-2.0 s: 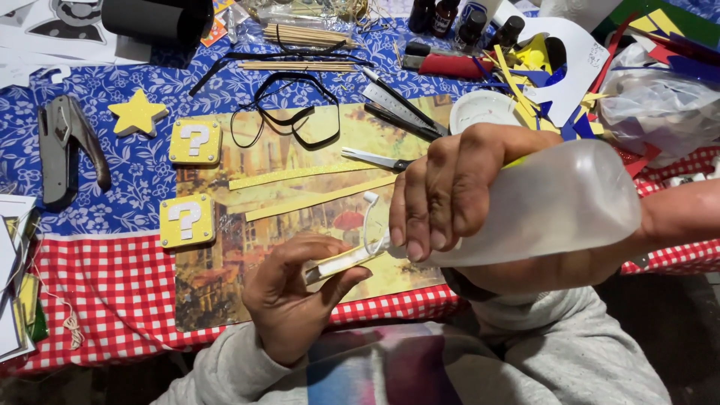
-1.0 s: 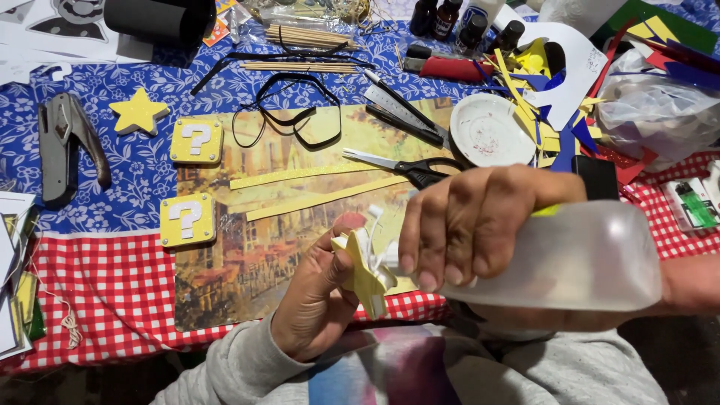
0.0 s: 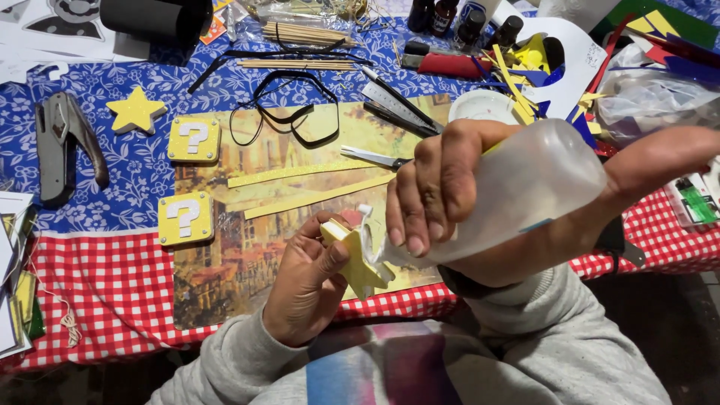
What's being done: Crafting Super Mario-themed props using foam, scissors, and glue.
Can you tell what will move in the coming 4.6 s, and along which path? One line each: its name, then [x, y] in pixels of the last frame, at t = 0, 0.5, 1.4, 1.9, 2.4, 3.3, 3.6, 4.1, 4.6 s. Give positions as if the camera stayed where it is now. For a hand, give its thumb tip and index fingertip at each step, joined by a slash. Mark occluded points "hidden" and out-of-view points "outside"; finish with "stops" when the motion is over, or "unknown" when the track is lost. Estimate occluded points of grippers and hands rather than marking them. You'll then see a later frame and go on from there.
translucent glue bottle: [501, 197] [537, 228] [530, 257] [513, 217] [497, 183] [534, 253] [524, 271] [524, 248] [515, 219]
left hand: [340, 245]/[345, 219] [337, 241]/[353, 216] [350, 248]/[375, 231] [355, 254]/[374, 228] [347, 254]/[353, 222] [347, 250]/[356, 219] [354, 253]/[367, 222] [356, 253]/[371, 231] [356, 261]/[364, 226]
right hand: [633, 185]/[465, 212] [624, 221]/[501, 227] [549, 262]/[482, 260] [561, 216]/[467, 222] [671, 145]/[458, 196] [582, 254]/[488, 249] [542, 271]/[480, 270] [544, 246]/[475, 248] [577, 213]/[474, 223]

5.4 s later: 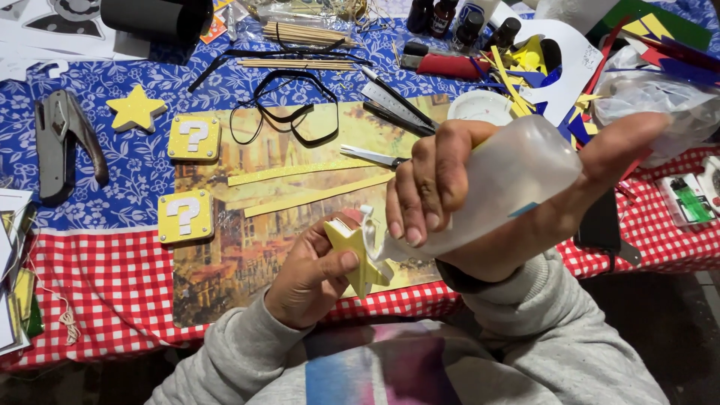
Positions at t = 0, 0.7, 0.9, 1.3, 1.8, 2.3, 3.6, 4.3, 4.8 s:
translucent glue bottle: [489, 194] [536, 258] [534, 278] [531, 286] [518, 232] [502, 216] [520, 268] [509, 245] [519, 200]
yellow foam star: [356, 256] [354, 252] [360, 261] [361, 262] [359, 256] [352, 248] [356, 245] [355, 241] [349, 235]
left hand: [350, 256]/[357, 225] [347, 250]/[358, 219] [352, 257]/[365, 221] [354, 254]/[368, 222] [350, 249]/[366, 220] [344, 243]/[357, 219] [344, 243]/[366, 214] [343, 240]/[364, 218] [334, 233]/[354, 221]
right hand: [667, 150]/[457, 209] [579, 265]/[490, 266] [561, 270]/[495, 269] [532, 293]/[484, 281] [568, 248]/[470, 250] [637, 215]/[468, 227] [525, 267]/[471, 262] [560, 238]/[467, 246] [670, 126]/[505, 206]

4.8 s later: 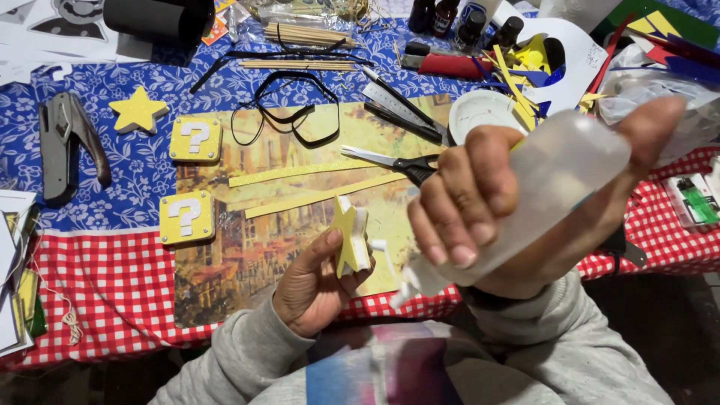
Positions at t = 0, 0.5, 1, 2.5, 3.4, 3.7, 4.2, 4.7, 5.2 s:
translucent glue bottle: [520, 202] [510, 277] [539, 69] [459, 58] [446, 61] stops
yellow foam star: [349, 236] [327, 229] [214, 217] [135, 170] stops
yellow question-mark block: [187, 217] [187, 217] [187, 217] [187, 217] [187, 217] [185, 225] [182, 234] [245, 268] [348, 215]
long yellow foam strip: [309, 169] [309, 169] [309, 169] [309, 169] [309, 169] [290, 190] [300, 171] [347, 174] [439, 188]
left hand: [335, 234]/[355, 221] [314, 224]/[333, 207] [227, 201]/[220, 182] [139, 171]/[115, 160] [175, 196]/[136, 164] [197, 243]/[151, 229] [203, 244]/[160, 221] [262, 266]/[196, 209] [346, 222]/[338, 158]
right hand: [675, 126]/[505, 208] [576, 313]/[455, 253] [483, 99]/[487, 97] [434, 83]/[437, 77] [317, 200]/[310, 191] [315, 194]/[310, 182] [324, 174]/[319, 158] [364, 183]/[359, 167] [478, 165]/[462, 177]

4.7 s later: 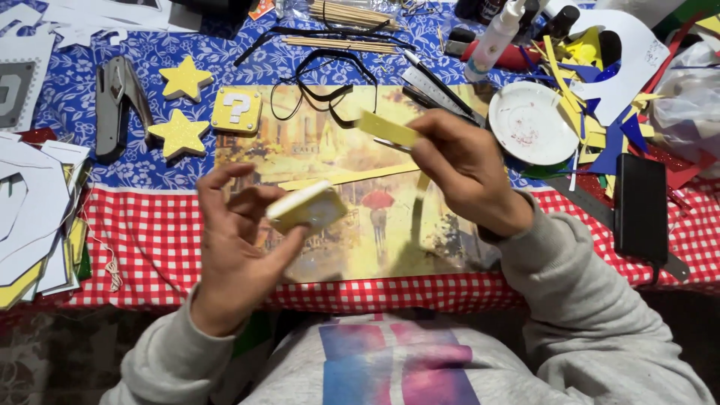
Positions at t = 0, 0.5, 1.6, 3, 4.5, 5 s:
yellow question-mark block: [307, 208] [380, 166] [398, 181] [388, 184] [375, 177] [359, 163]
long yellow foam strip: [403, 136] [594, 107] [489, 39] [485, 55] [492, 61] [475, 56]
left hand: [302, 230]/[248, 167] [391, 189]/[396, 119] [399, 197]/[389, 171] [394, 203]/[398, 182] [368, 195]/[352, 155] [352, 175]/[328, 132]
right hand: [409, 157]/[404, 141] [542, 131]/[518, 148] [440, 163]/[443, 167] [441, 149]/[448, 161] [419, 161]/[441, 179] [416, 159]/[428, 182]

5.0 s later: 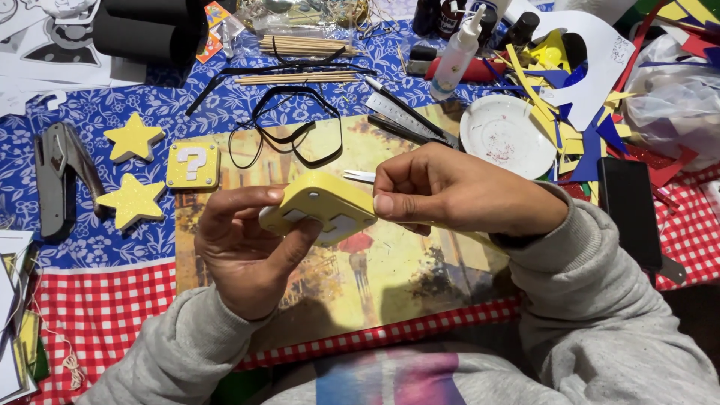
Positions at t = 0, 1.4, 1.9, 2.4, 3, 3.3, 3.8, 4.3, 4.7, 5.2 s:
yellow question-mark block: [319, 210] [312, 184] [320, 189] [327, 197] [320, 190] [321, 190] [318, 188] [346, 162] [354, 152] [352, 165]
long yellow foam strip: [354, 197] [337, 208] [340, 212] [341, 224] [333, 220] [332, 220] [335, 217] [348, 212] [354, 204] [341, 225]
left hand: [310, 231]/[273, 193] [292, 189]/[278, 164] [296, 192]/[292, 169] [305, 198]/[303, 177] [299, 190]/[297, 174] [301, 191]/[299, 175] [297, 190]/[293, 174] [287, 200]/[307, 176] [337, 233]/[312, 178] [331, 229]/[310, 193]
right hand: [374, 208]/[393, 226] [339, 208]/[364, 177] [336, 243]/[356, 180] [334, 256]/[357, 196] [327, 245]/[341, 190] [323, 246]/[337, 191] [317, 249]/[338, 197] [353, 213]/[382, 149] [365, 201]/[401, 130] [376, 209]/[401, 136]

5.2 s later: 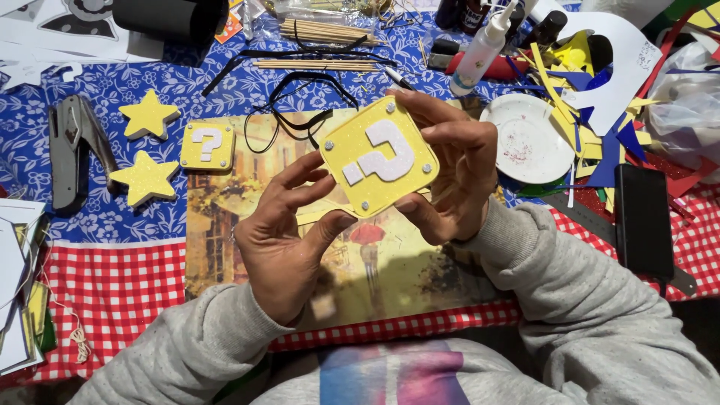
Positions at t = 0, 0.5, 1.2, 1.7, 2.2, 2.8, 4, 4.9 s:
yellow question-mark block: [378, 156] [385, 182] [383, 191] [395, 220] [368, 212] [353, 198] [352, 188] [354, 196]
long yellow foam strip: [362, 217] [374, 246] [389, 254] [393, 277] [323, 216] [316, 208] [317, 201] [357, 239]
left hand: [350, 221]/[331, 183] [354, 233]/[334, 210] [365, 246]/[341, 226] [346, 276]/[290, 156] [348, 267]/[319, 159] [359, 249]/[316, 160] [361, 242]/[306, 159] [353, 247]/[302, 154]
right hand: [400, 203]/[432, 130] [413, 222]/[437, 148] [388, 266]/[423, 150] [441, 284]/[402, 151] [408, 269]/[386, 145] [375, 236]/[380, 135] [392, 248]/[383, 133] [434, 204]/[394, 117]

